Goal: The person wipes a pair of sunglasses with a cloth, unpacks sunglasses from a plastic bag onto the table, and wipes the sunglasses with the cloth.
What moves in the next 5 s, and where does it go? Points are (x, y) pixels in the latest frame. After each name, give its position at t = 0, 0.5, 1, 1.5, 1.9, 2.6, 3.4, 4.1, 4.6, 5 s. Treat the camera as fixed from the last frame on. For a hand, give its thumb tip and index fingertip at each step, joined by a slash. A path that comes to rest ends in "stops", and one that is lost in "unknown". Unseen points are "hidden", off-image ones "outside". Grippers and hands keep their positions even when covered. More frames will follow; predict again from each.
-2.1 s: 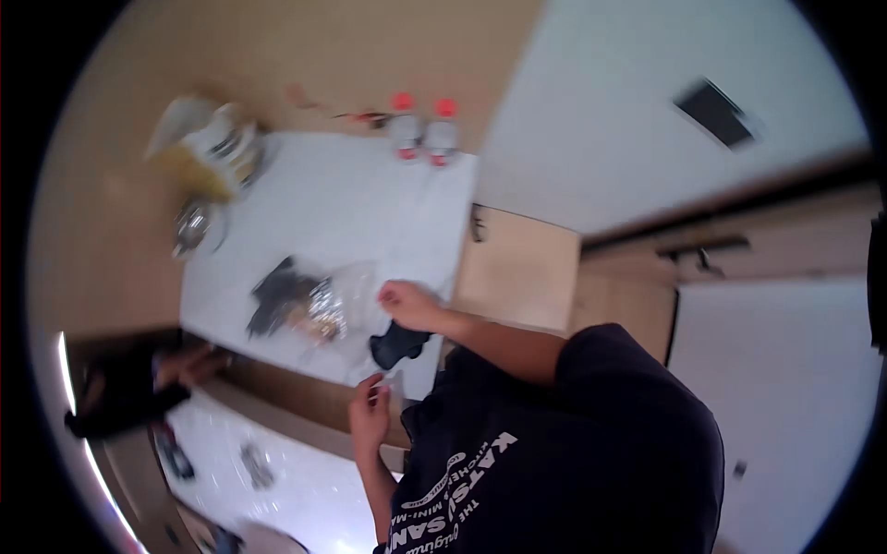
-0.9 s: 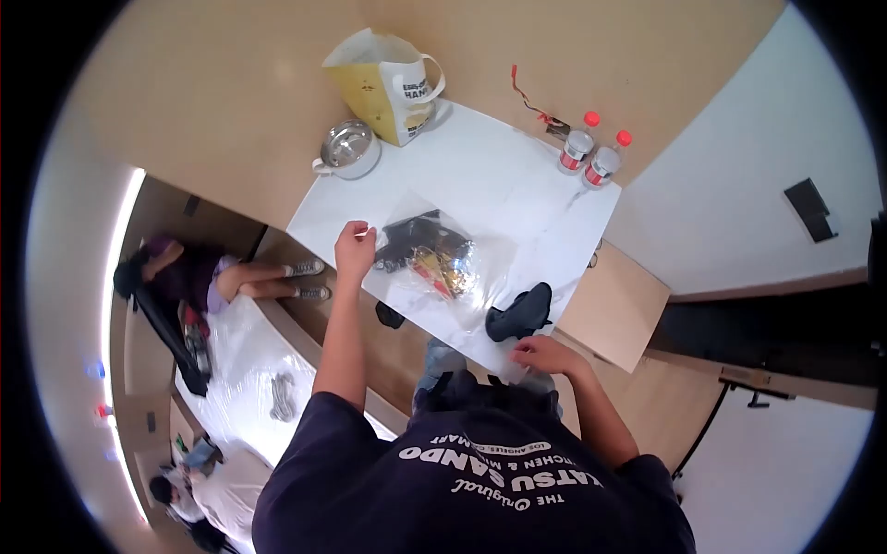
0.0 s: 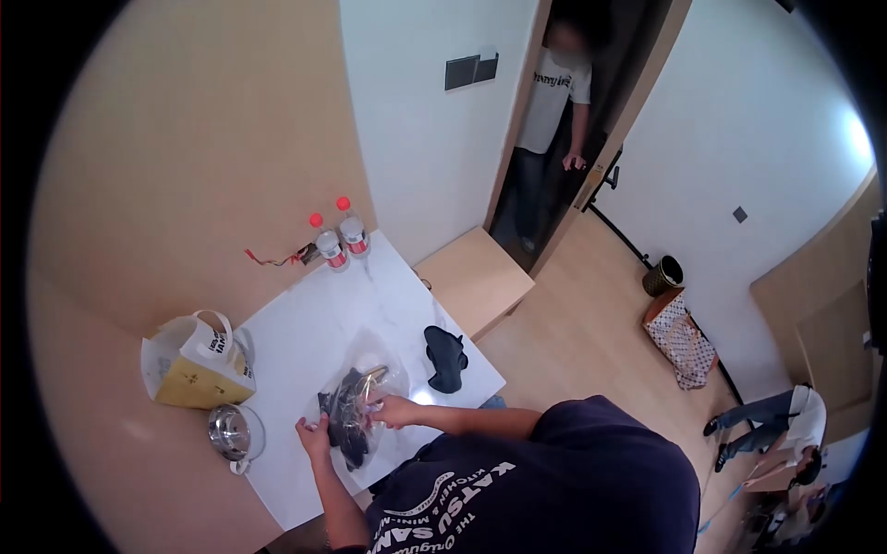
left hand: (324, 415)/(304, 417) (322, 413)/(304, 417) (320, 413)/(303, 417) (320, 413)/(303, 416) (320, 414)/(303, 417) (320, 414)/(303, 417) (322, 412)/(305, 417) (322, 412)/(306, 417) (321, 419)/(306, 430) (328, 425)/(316, 435)
right hand: (367, 416)/(363, 406) (388, 413)/(384, 411) (391, 414)/(386, 410) (391, 414)/(384, 412) (389, 413)/(383, 411) (389, 413)/(384, 412) (398, 339)/(397, 346) (380, 388)/(390, 387) (404, 353)/(413, 350) (376, 383)/(378, 384)

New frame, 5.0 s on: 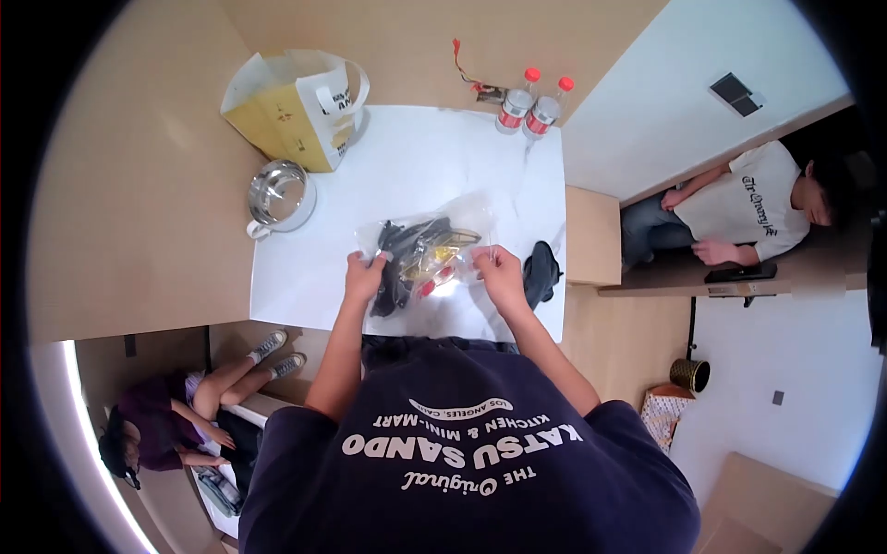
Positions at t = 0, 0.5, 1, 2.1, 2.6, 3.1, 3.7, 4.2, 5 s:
clear plastic bag: (427, 253) (441, 241) (323, 164) (265, 61) (266, 54) (265, 37) (381, 62) (455, 269) (467, 229)
left hand: (383, 254)/(359, 254) (406, 257)/(382, 222) (304, 144)/(297, 133) (280, 80)/(252, 78) (281, 39)/(248, 66) outside (300, 0)/outside (435, 212)/(438, 218) (378, 259)/(379, 260)
right hand: (475, 253)/(473, 256) (430, 236)/(432, 233) (458, 291)/(455, 263) (474, 330)/(477, 312) (524, 343)/(527, 335) (528, 347)/(532, 340) (491, 257)/(505, 230) (485, 306)/(491, 283) (488, 305)/(494, 288)

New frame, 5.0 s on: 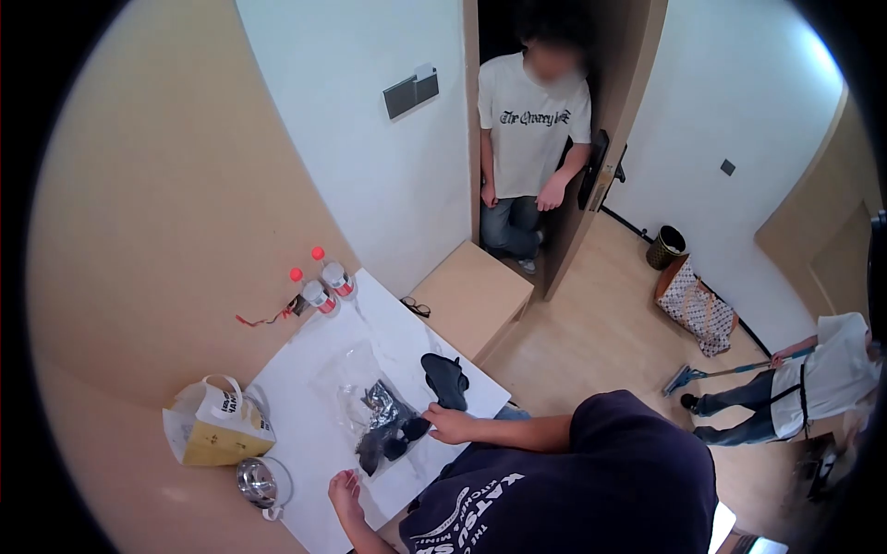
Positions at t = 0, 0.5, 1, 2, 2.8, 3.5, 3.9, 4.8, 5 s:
clear plastic bag: (369, 406) (364, 405) (369, 412) (355, 415) (350, 424) (328, 445) (327, 453) (317, 450) (318, 451)
left hand: (341, 473)/(344, 472) (372, 469)/(364, 468) (367, 471)/(367, 472) (339, 470)/(343, 474) (317, 472)/(322, 475) (298, 472)/(306, 474) (293, 480)/(302, 481) (277, 475)/(286, 474) (276, 474)/(284, 473)
right hand: (432, 434)/(425, 419) (428, 434)/(423, 421) (421, 429)/(422, 422) (395, 429)/(402, 424) (382, 430)/(391, 428) (371, 423)/(376, 425) (365, 424)/(371, 427) (360, 414)/(364, 418) (361, 414)/(364, 418)

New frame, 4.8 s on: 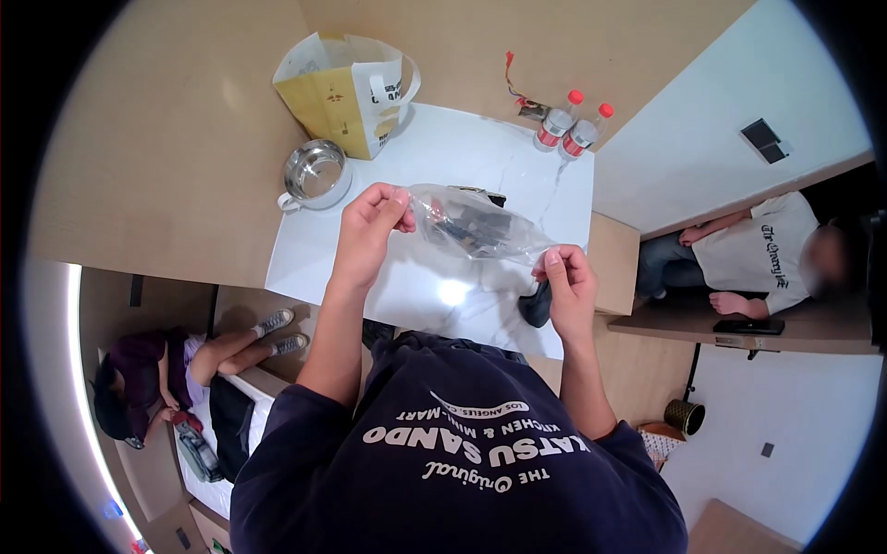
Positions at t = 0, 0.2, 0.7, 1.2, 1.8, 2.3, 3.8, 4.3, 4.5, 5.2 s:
clear plastic bag: (474, 226) (476, 229) (467, 245) (460, 228) (435, 255) (374, 208) (346, 48) (335, 54) (330, 55) (360, 42)
left hand: (400, 194)/(407, 204) (404, 193)/(408, 202) (384, 201)/(390, 210) (378, 178)/(390, 185) (448, 277)/(435, 243) (364, 229)/(366, 219) (331, 59)/(330, 56) (333, 61)/(329, 63) (335, 63)/(332, 65) (335, 35)/(328, 28)
right hand: (551, 254)/(542, 259) (555, 257)/(547, 260) (542, 262)/(536, 263) (540, 243)/(532, 243) (471, 293)/(467, 293) (499, 304)/(507, 282) (544, 326)/(552, 318) (538, 317)/(545, 307) stops

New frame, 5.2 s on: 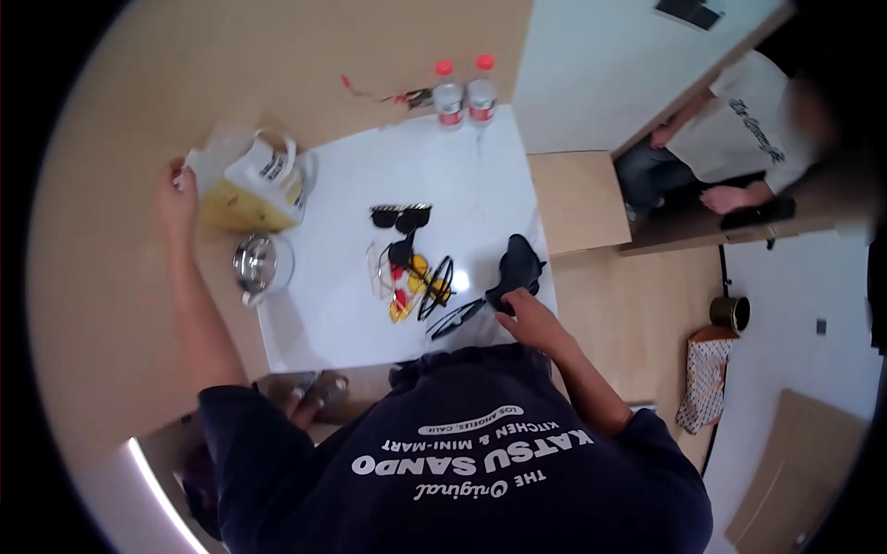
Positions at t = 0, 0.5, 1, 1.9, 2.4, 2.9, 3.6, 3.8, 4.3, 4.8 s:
clear plastic bag: (219, 147) (208, 164) (208, 164) (208, 164) (208, 164) (215, 151) (304, 195) (416, 272) (435, 293) (425, 277)
black round-lens sunglasses: (437, 287) (437, 287) (438, 282) (353, 261) (359, 275) (357, 258) stops
slim dark gray sunglasses: (456, 319) (456, 319) (456, 319) (458, 318) (443, 296) stops
left hand: (189, 168)/(183, 162) (406, 327)/(397, 321) (432, 310)/(429, 303) (339, 276)/(342, 275) (354, 295)/(347, 292) (189, 183)/(150, 198) (372, 283)/(371, 259) (469, 340)/(480, 327) (402, 337)/(400, 324) (356, 320)/(343, 290)
right hand: (500, 316)/(506, 303) (498, 326)/(502, 310) (528, 319)/(531, 303) (466, 334)/(473, 334) (440, 331)/(444, 313) (459, 330)/(465, 316) (441, 328)/(459, 276) (461, 299)/(479, 262) (466, 313)/(466, 297) (370, 333)/(362, 310)

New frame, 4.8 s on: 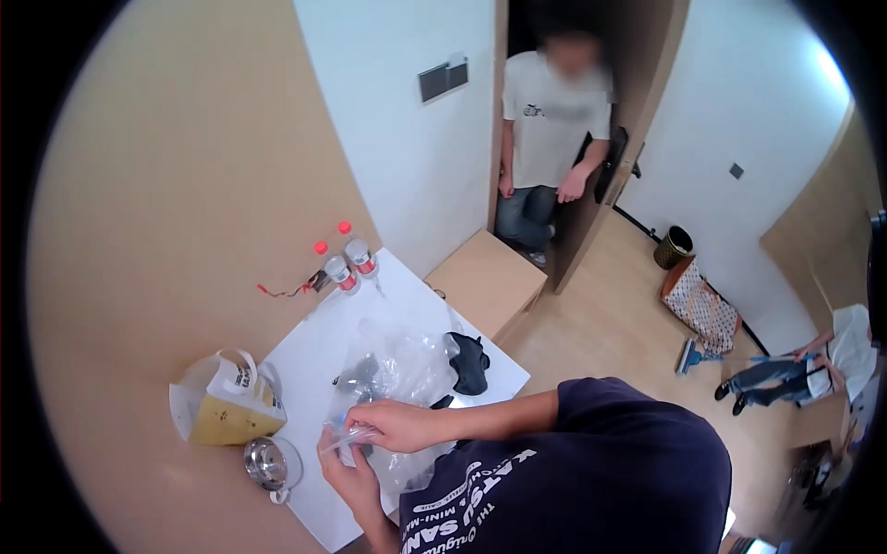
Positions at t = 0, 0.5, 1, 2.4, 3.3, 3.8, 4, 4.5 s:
clear plastic bag: (391, 395) (369, 415) (385, 469) (360, 477) (334, 491) (331, 476) (331, 476) (318, 483)
left hand: (357, 447)/(334, 428) (377, 446)/(373, 433) (372, 484)/(372, 475) (351, 500)/(321, 485) (351, 512)/(319, 506) (350, 492)/(323, 489) (351, 487)/(323, 488) (318, 500)/(304, 497)
right hand: (367, 441)/(352, 429) (394, 384)/(384, 376) (365, 459)/(366, 448) (366, 459)/(359, 464) (346, 469)/(317, 472) (357, 462)/(314, 462) (357, 461)/(315, 460) (305, 460)/(295, 462)

